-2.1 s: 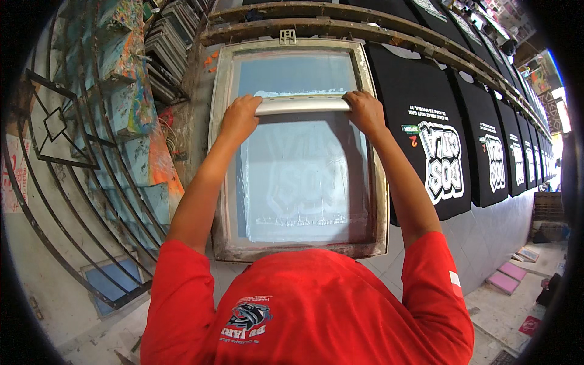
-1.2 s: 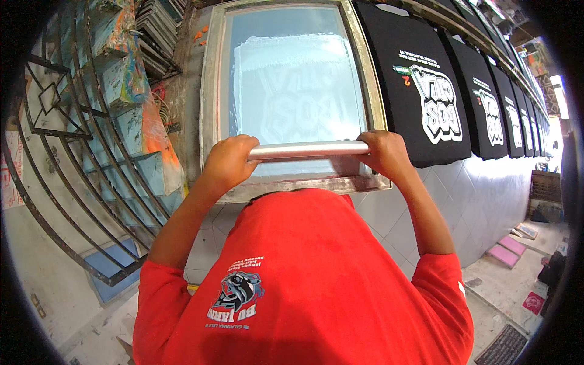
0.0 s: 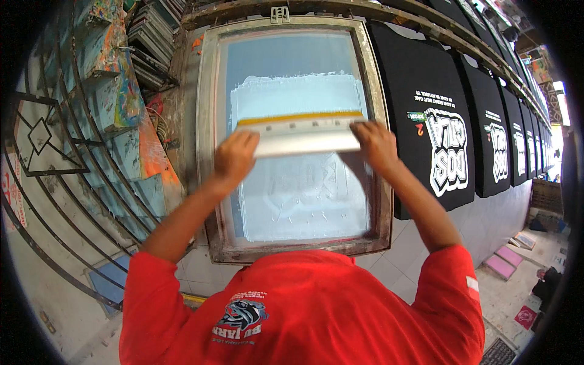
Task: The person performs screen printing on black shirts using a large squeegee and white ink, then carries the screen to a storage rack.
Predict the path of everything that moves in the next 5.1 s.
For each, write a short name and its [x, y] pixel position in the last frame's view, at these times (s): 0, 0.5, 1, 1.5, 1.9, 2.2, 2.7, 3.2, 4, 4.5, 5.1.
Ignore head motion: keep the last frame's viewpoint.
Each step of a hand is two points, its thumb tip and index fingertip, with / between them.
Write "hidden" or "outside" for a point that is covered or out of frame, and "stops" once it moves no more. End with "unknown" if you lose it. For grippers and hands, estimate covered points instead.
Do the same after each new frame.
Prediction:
metal-framed printing screen with blue mesh: [294, 133] [294, 133] [294, 133] [294, 133] [294, 133] [294, 133] [290, 130] [191, 142] [109, 96] [128, 17] outside
large aluminium squeegee with yellow blade: [303, 135] [313, 201] [308, 213] [301, 81] [317, 212] [311, 242] [307, 231] [205, 258] [107, 188] [89, 76] [129, 7]
left hand: [248, 151]/[255, 137] [250, 211]/[252, 194] [253, 226]/[262, 212] [248, 95]/[252, 84] [255, 226]/[260, 209] [273, 262]/[269, 244] [205, 214]/[207, 222] [119, 236]/[128, 233] [62, 185]/[71, 186] [56, 84]/[60, 97] outside
right hand: [360, 136]/[354, 125] [377, 203]/[377, 188] [365, 215]/[360, 201] [354, 93]/[356, 83] [373, 211]/[372, 199] [347, 255]/[358, 235] [389, 201]/[385, 203] [295, 230]/[296, 227] [141, 133]/[154, 137] [150, 22]/[156, 36] [163, 9]/[165, 26]

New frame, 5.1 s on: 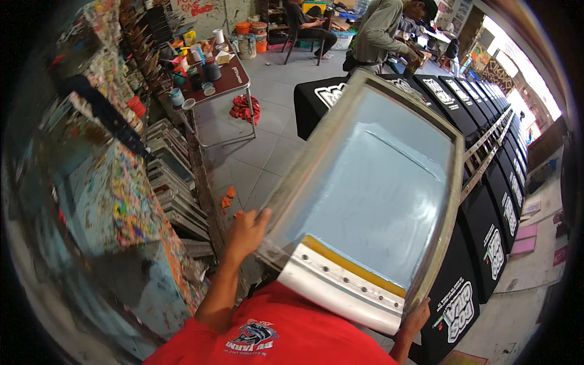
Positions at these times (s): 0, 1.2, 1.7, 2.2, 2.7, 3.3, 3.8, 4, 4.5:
metal-framed printing screen with blue mesh: [376, 193] [375, 155] [368, 140] [356, 93] [362, 95] [364, 110] stops
large aluminium squeegee with yellow blade: [343, 287] [295, 160] [290, 123] [302, 72] [321, 74] [321, 83] [319, 84] [322, 79] [326, 77]
left hand: [269, 210]/[259, 223] [325, 96]/[316, 101] [342, 84]/[334, 89] [355, 65]/[350, 72] [368, 73]/[361, 77] [370, 81]/[362, 84] [368, 82]/[363, 88] [366, 80]/[360, 86] [364, 79]/[362, 86]
right hand: [427, 298]/[413, 301] [298, 263]/[297, 278] [263, 193]/[258, 209] [255, 85]/[250, 98] [287, 80]/[280, 93] [283, 94]/[278, 107] [285, 97]/[278, 110] [294, 73]/[290, 81] [298, 64]/[309, 69]

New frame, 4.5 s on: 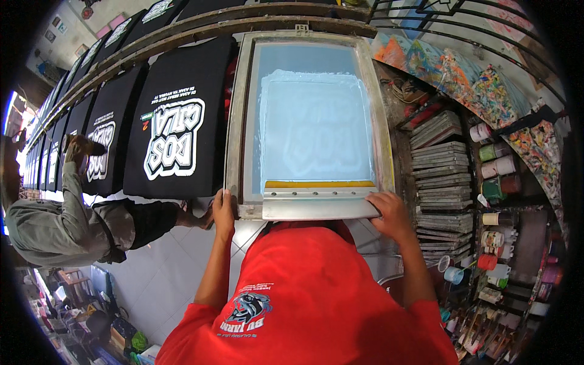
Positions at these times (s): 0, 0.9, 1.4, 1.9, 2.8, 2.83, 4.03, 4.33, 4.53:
large aluminium squeegee with yellow blade: [320, 201] [318, 84] [319, 125] [321, 179] [317, 158] [317, 150] [318, 162] [317, 98] [317, 73]
left hand: [226, 190]/[230, 188] [276, 87]/[276, 79] [274, 127]/[271, 115] [271, 184]/[269, 173] [272, 164]/[277, 145] [273, 157]/[277, 139] [273, 168]/[278, 150] [280, 100]/[280, 88] [280, 73]/[278, 66]
right hand: [375, 216]/[369, 198] [359, 91]/[357, 80] [370, 133]/[370, 124] [368, 182]/[369, 170] [368, 160]/[361, 146] [367, 153]/[360, 139] [368, 167]/[363, 150] [357, 102]/[356, 92] [357, 79]/[361, 73]

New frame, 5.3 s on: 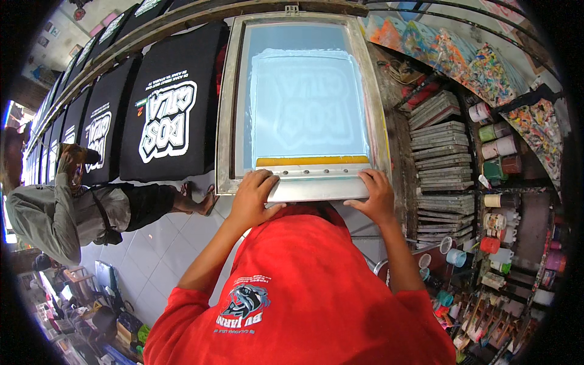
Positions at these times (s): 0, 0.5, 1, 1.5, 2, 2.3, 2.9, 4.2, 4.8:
metal-framed printing screen with blue mesh: [301, 100] [301, 101] [327, 132] [343, 314] outside outside outside outside outside
large aluminium squeegee with yellow blade: [316, 180] [315, 181] [309, 238] [274, 355] outside outside outside outside outside
left hand: [278, 202]/[274, 176] [224, 157]/[221, 167] [216, 180]/[216, 178] [232, 298]/[231, 276] [236, 361]/[237, 341] outside/[274, 364] outside outside outside
right hand: [354, 194]/[362, 173] [386, 150]/[383, 161] [411, 236]/[405, 233] outside outside outside outside outside outside

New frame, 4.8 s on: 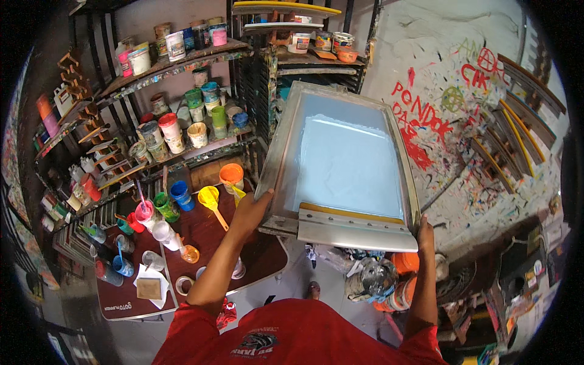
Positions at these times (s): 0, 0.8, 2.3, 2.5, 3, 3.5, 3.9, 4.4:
metal-framed printing screen with blue mesh: [342, 160] [342, 135] [322, 96] [318, 94] [312, 89] stops
large aluminium squeegee with yellow blade: [356, 229] [366, 192] [338, 118] [331, 108] [320, 97] stops
left hand: [271, 192]/[267, 200] [291, 172]/[284, 183] [271, 116]/[271, 121] [268, 105]/[267, 109] [261, 94]/[263, 98] [259, 102]/[264, 103] [258, 100]/[263, 102] [258, 97]/[262, 103]
right hand: [426, 213]/[416, 227] [416, 166]/[409, 182] [376, 100]/[366, 111] [369, 94]/[358, 104] [361, 87]/[351, 93] [360, 88]/[351, 93] [355, 86]/[349, 92] [349, 88]/[347, 94]

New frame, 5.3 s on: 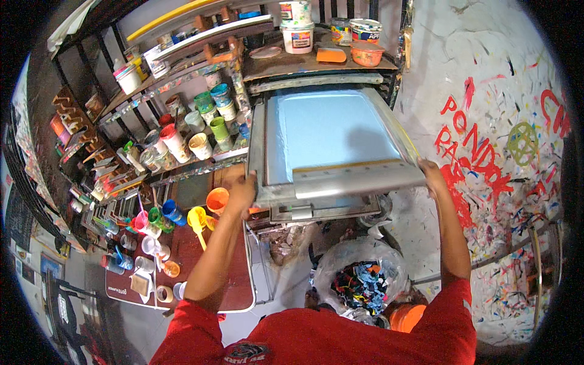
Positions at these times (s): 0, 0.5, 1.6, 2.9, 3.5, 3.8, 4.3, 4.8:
metal-framed printing screen with blue mesh: [328, 135] [336, 195] [328, 195] [324, 113] [319, 100] stops
large aluminium squeegee with yellow blade: [356, 178] [378, 281] [358, 275] [345, 131] [333, 108] [332, 103] stops
left hand: [253, 170]/[251, 176] [252, 265]/[254, 260] [230, 254]/[233, 244] [245, 132]/[252, 133] [245, 108]/[251, 111] [246, 106]/[250, 109] [244, 110]/[248, 112] [249, 106]/[253, 114]
right hand: [418, 159]/[413, 163] [457, 252]/[449, 253] [442, 243]/[434, 251] [410, 124]/[405, 128] [392, 101]/[387, 104] [389, 98]/[386, 101] [390, 99]/[384, 103] [395, 101]/[388, 105]

